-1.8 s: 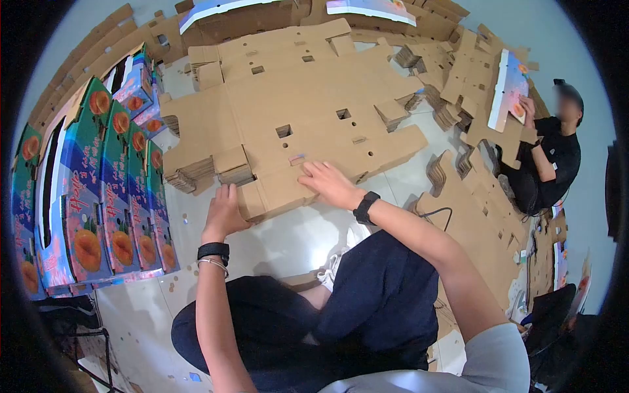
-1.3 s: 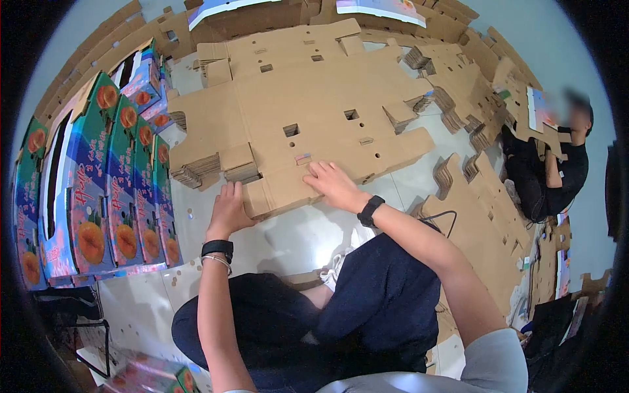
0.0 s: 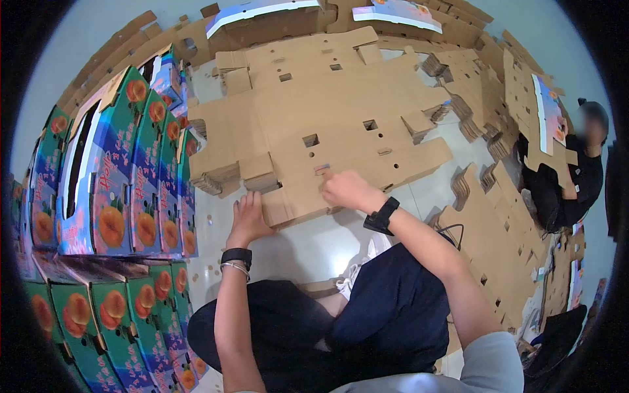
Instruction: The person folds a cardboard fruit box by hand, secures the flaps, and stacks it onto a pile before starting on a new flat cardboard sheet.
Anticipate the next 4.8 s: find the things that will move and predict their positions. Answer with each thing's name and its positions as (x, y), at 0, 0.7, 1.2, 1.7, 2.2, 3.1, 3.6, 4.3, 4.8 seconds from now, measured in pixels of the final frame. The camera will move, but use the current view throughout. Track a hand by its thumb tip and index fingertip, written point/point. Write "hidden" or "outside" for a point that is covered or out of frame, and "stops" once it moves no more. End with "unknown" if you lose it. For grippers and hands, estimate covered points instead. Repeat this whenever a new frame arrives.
printed peach cardboard box: (98, 165) (98, 165) (98, 165) (98, 160) (166, 120) (414, 270) (527, 284) (424, 293) (374, 292)
left hand: (274, 231)/(259, 196) (291, 225)/(277, 183) (238, 201)/(225, 164) (110, 195)/(84, 174) (191, 262)/(137, 230) (418, 379)/outside (472, 377)/(482, 368) (351, 364)/(322, 322) (307, 296)/(321, 286)
right hand: (330, 192)/(336, 191) (326, 190)/(333, 191) (327, 220)/(332, 219) (327, 242)/(325, 239) (340, 255)/(319, 191) (519, 353)/(578, 255) unknown

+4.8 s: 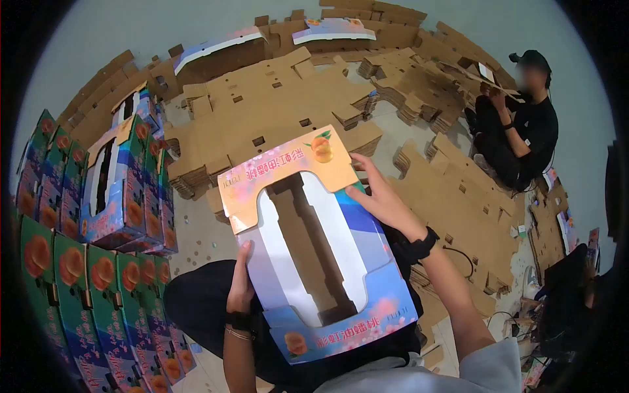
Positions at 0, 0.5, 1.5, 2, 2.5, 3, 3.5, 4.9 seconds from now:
printed peach cardboard box: (313, 246) (296, 247) (295, 248) (296, 260) (292, 250) (288, 253) (298, 256) (298, 262)
left hand: (248, 242)/(264, 242) (233, 243)/(254, 241) (234, 241)/(259, 238) (236, 246)/(259, 244) (237, 247)/(261, 244) (234, 256)/(245, 244) (235, 254)/(239, 242) (246, 267)/(214, 237)
right hand: (349, 189)/(354, 154) (327, 178)/(328, 172) (379, 249)/(370, 246) (374, 292)/(383, 282) (261, 327)/(259, 314) (235, 298)/(223, 283) (222, 250)/(227, 246) (340, 214)/(325, 214)

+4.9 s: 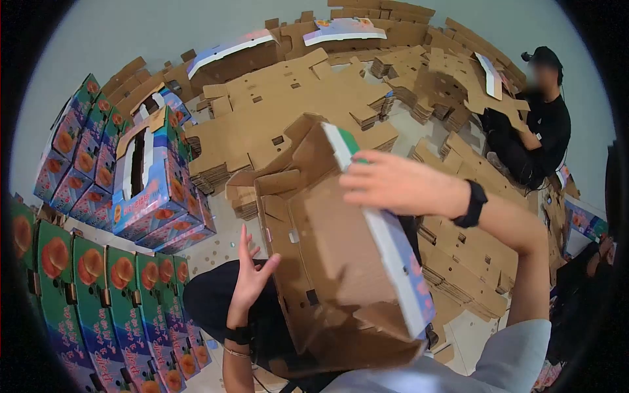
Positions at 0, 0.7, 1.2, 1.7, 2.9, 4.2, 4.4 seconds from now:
printed peach cardboard box: (334, 246) (362, 219) (272, 117) (293, 25) (297, 111) stops
printed peach cardboard box: (147, 174) (147, 174) (147, 174) (147, 174) (147, 174) (192, 49) (144, 72)
left hand: (278, 256)/(244, 228) (226, 240)/(229, 225) (169, 243)/(180, 232) (176, 236)/(181, 231) (183, 238)/(172, 225) (56, 146)/(78, 177) unknown
right hand: (374, 199)/(360, 199) (478, 217)/(465, 212) (415, 12)/(391, 5) (322, 23)/(292, 14) (305, 185)/(292, 165) (467, 279)/(462, 262) (482, 267)/(474, 255)

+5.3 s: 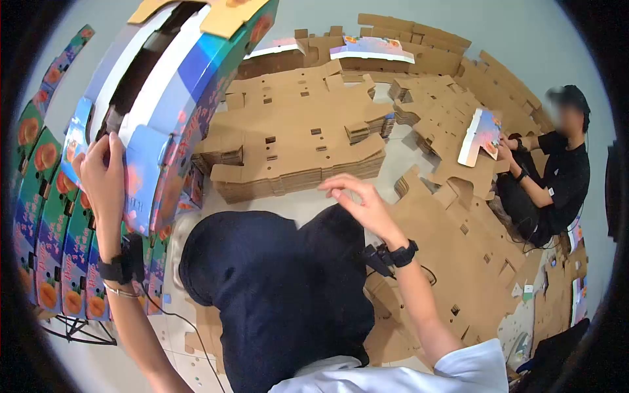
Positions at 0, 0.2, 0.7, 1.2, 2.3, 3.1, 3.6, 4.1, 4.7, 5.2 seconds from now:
printed peach cardboard box: (157, 98) (168, 104) (206, 133) (289, 160) (289, 182) (292, 187) (295, 193) (299, 204) (295, 219) (298, 222)
left hand: (114, 134)/(115, 148) (122, 137)/(121, 155) (164, 173)/(160, 184) (241, 179)/(234, 184) (270, 219)/(266, 204) (268, 226)/(259, 212) (273, 240)/(278, 219) (263, 249)/(258, 242) (278, 267)/(276, 260) (280, 261)/(273, 255)
right hand: (333, 194)/(323, 188) (344, 187)/(334, 182) (333, 174)/(326, 172) (356, 180)/(357, 171) (288, 227)/(281, 219) (305, 218)/(294, 208) (351, 235)/(346, 217) (342, 257)/(350, 244) (282, 182)/(279, 174) (301, 175)/(310, 178)

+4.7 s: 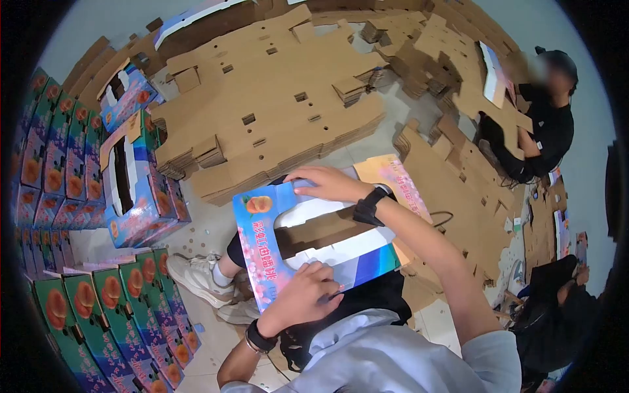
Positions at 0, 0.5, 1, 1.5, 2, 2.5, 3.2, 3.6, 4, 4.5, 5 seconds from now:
printed peach cardboard box: (324, 231) (329, 233) (352, 238) (358, 239) (344, 225) (330, 204) (318, 205) (324, 203) (342, 202) (337, 209) outside
left hand: (339, 300)/(334, 294) (343, 297)/(332, 293) (352, 301)/(344, 298) (352, 298)/(346, 295) (335, 293)/(330, 293) (330, 255)/(321, 257) (287, 238)/(275, 244) (204, 260)/(200, 268) (283, 263)/(261, 223) (279, 301)/(289, 281) unknown
right hand: (298, 194)/(288, 182) (317, 179)/(323, 175) (379, 190)/(378, 186) (393, 190)/(383, 186) (368, 155)/(355, 154) (361, 145)/(359, 144) (358, 223)/(352, 206) (410, 205)/(409, 185) (436, 227)/(442, 215) (459, 234)/(451, 230) unknown

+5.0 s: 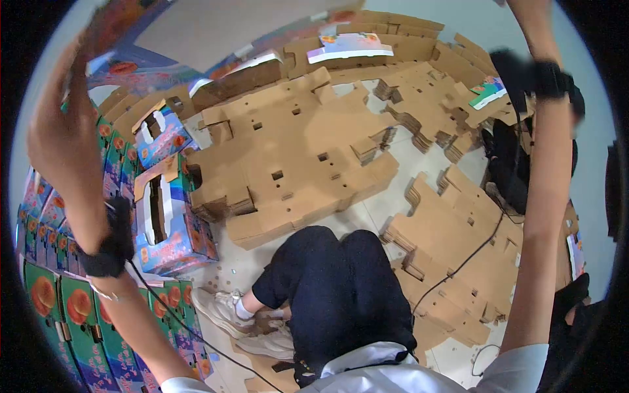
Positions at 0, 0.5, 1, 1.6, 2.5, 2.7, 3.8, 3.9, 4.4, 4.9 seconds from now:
printed peach cardboard box: (231, 29) (282, 151) (292, 142) stops
printed peach cardboard box: (167, 214) (167, 214) (167, 214) (167, 214) (167, 214) (164, 211) (310, 252) (320, 250) (326, 255) (324, 261)
left hand: (85, 71)/(89, 34) (264, 234)/(263, 213) (273, 224)/(271, 204) (266, 236)/(249, 215) (188, 222)/(173, 212) (180, 235)/(166, 239) (365, 303)/(351, 297) (372, 306)/(362, 298) (307, 292)/(301, 281) (263, 281)/(274, 295)

